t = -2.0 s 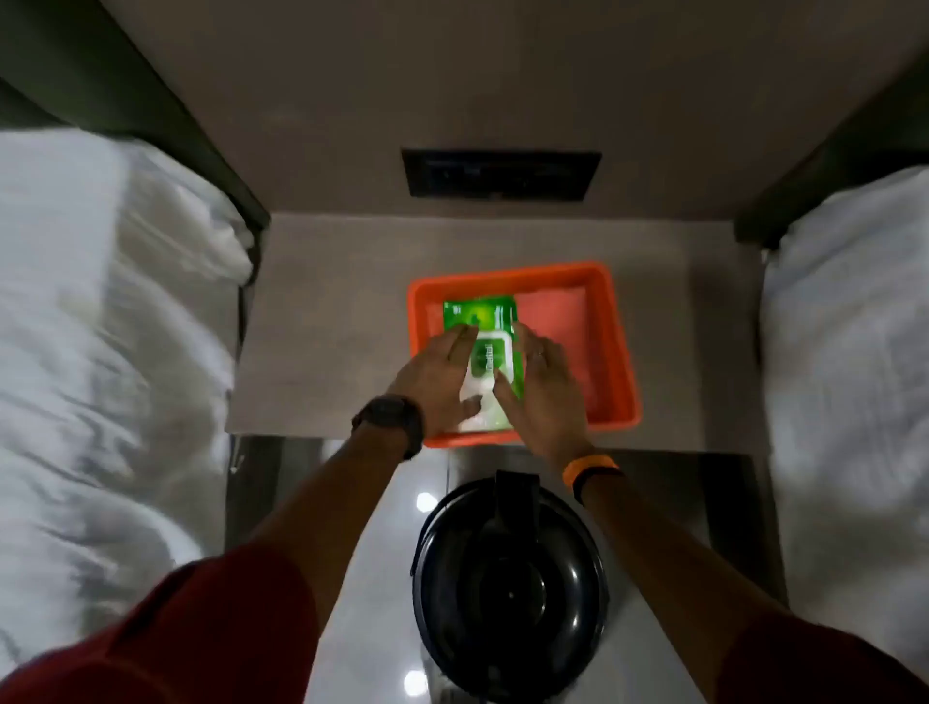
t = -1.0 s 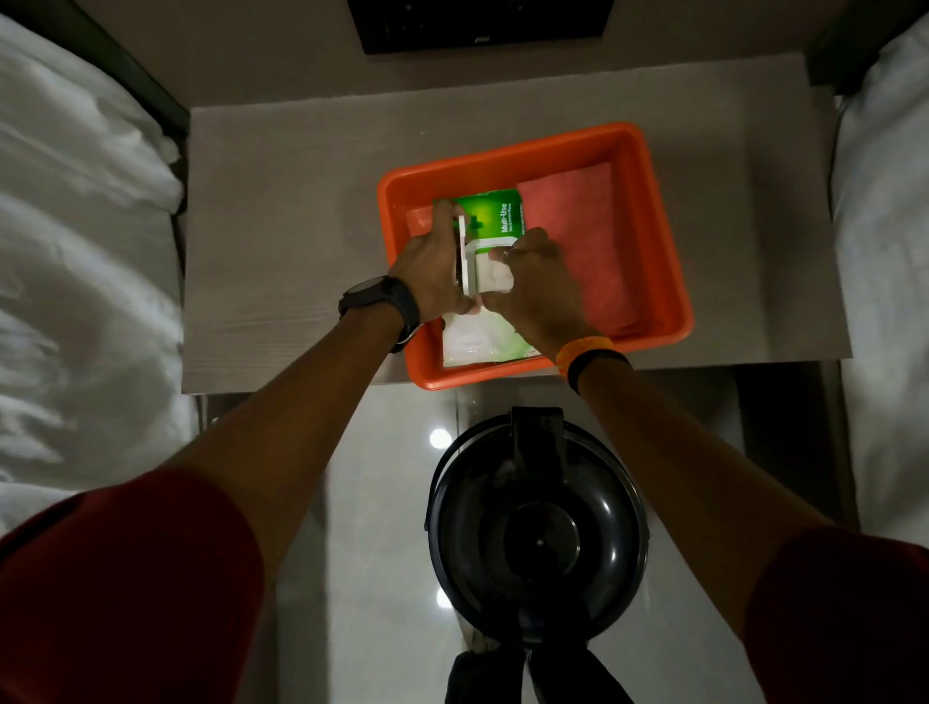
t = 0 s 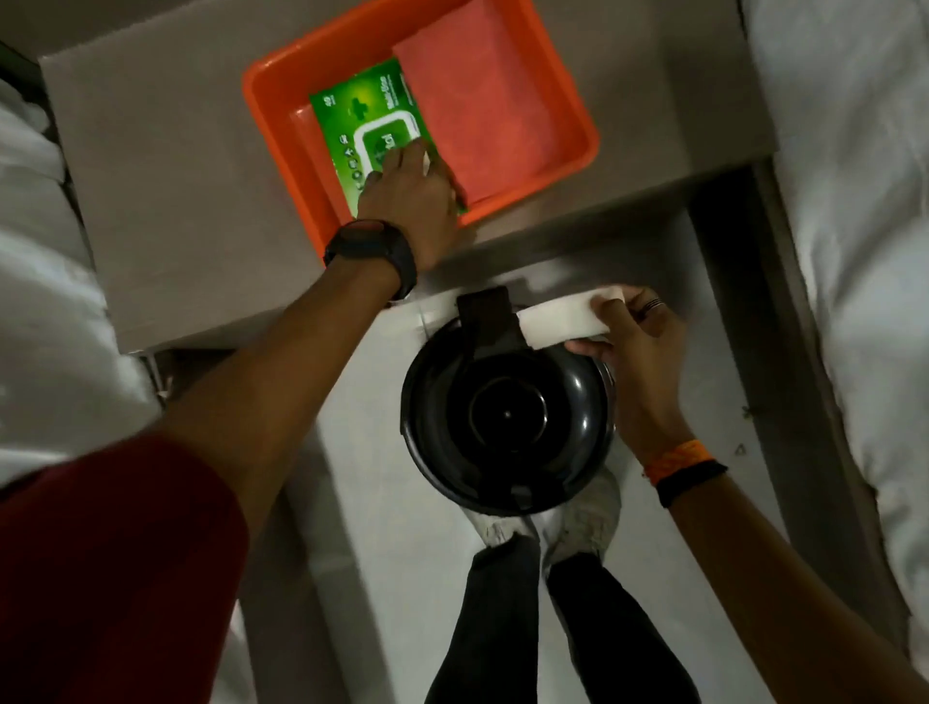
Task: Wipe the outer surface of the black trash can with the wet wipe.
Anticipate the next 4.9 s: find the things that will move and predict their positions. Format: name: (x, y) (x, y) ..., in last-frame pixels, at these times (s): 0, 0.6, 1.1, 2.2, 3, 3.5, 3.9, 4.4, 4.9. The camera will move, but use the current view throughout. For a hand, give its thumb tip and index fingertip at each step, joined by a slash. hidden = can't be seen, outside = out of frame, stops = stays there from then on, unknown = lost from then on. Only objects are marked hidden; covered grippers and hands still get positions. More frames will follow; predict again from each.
green wet wipe pack: (380, 145) (388, 223) stops
white wet wipe: (566, 318) (647, 370) (536, 414) (554, 345) (528, 408) (553, 418) (597, 395) (605, 404) (606, 389)
black pedal trash can: (507, 411) (513, 417) (515, 434) (498, 437) (512, 434) (518, 423) (525, 411) (537, 400) (549, 387)
left hand: (447, 199)/(426, 173) (609, 408)/(593, 373) (504, 472)/(488, 440) (487, 486)/(472, 453) (509, 480)/(497, 446) (509, 374)/(496, 348) (541, 424)/(551, 388) (572, 392)/(527, 337) (600, 391)/(568, 319)
right hand: (599, 300)/(597, 300) (675, 381)/(687, 361) (533, 469)/(522, 423) (567, 358)/(555, 338) (527, 458)/(512, 412) (554, 425)/(550, 377) (602, 396)/(603, 376) (605, 414)/(620, 379) (609, 398)/(617, 366)

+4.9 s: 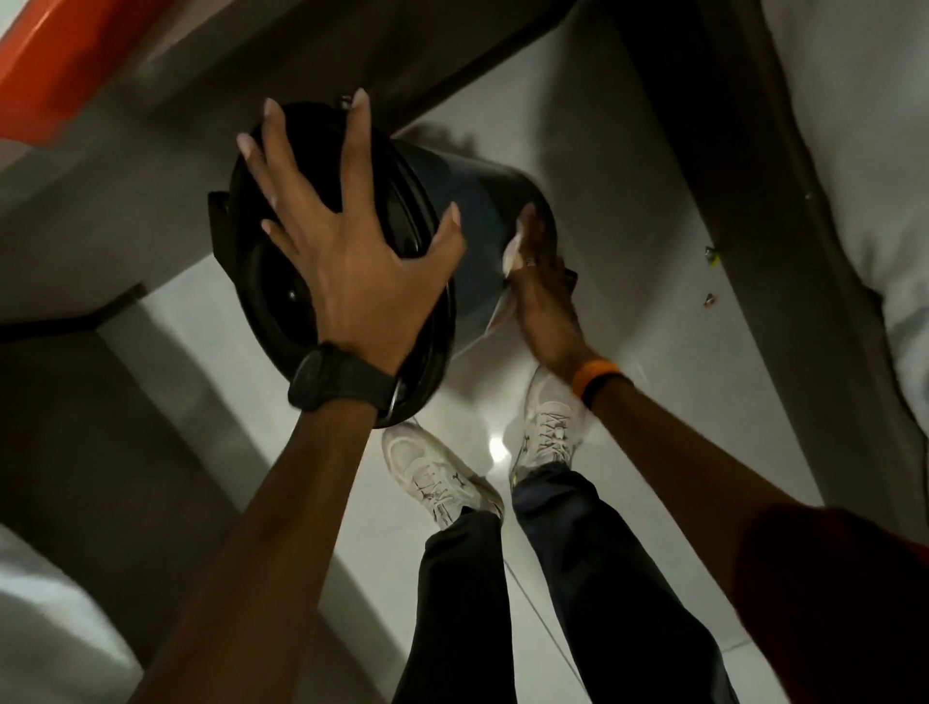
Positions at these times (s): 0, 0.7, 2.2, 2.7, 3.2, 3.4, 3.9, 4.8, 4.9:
white wet wipe: (512, 254) (496, 189) (534, 233) (514, 261) (547, 269) (477, 279) (496, 298) (520, 293) (552, 289)
black pedal trash can: (399, 258) (378, 259) (427, 282) (430, 289) (437, 286) (444, 268) (454, 246) (471, 246) (472, 250)
left hand: (466, 244)/(386, 136) (418, 292)/(305, 190) (436, 347)/(367, 221) (433, 311)/(352, 199) (448, 294)/(383, 185) (458, 272)/(385, 174) (469, 241)/(384, 156) (491, 280)/(439, 176) (486, 284)/(438, 178)
right hand: (514, 263)/(524, 219) (505, 206)/(521, 174) (543, 247)/(550, 208) (509, 274)/(536, 216) (546, 283)/(558, 239) (483, 334)/(501, 259) (487, 349)/(507, 270) (500, 340)/(516, 274) (530, 321)/(559, 269)

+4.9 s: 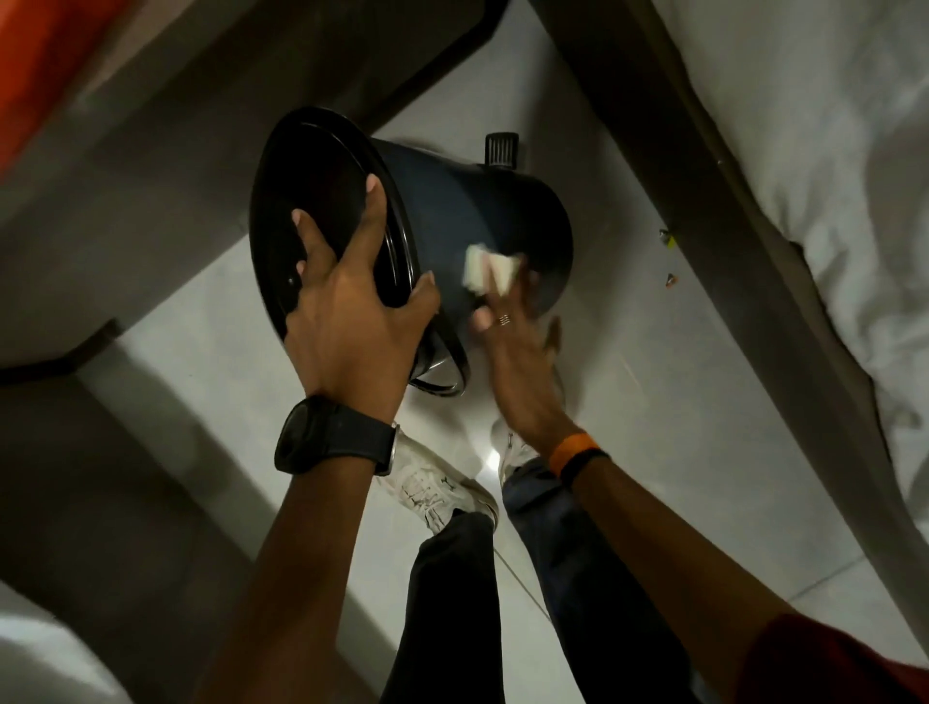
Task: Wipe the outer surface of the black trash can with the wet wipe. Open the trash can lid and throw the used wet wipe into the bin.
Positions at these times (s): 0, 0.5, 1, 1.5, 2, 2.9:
white wet wipe: (491, 271) (548, 297) (530, 242) (463, 212) (498, 308) (238, 279)
black pedal trash can: (406, 241) (391, 257) (341, 285) (318, 283) (314, 292) (314, 292)
left hand: (426, 273)/(365, 177) (434, 387)/(460, 290) (269, 407)/(368, 344) (212, 368)/(320, 346) (243, 494)/(155, 409) (102, 392)/(41, 347)
right hand: (478, 307)/(500, 256) (533, 297)/(540, 292) (528, 247)/(535, 240) (472, 222)/(481, 211) (529, 304)/(538, 289) (414, 199)/(419, 186)

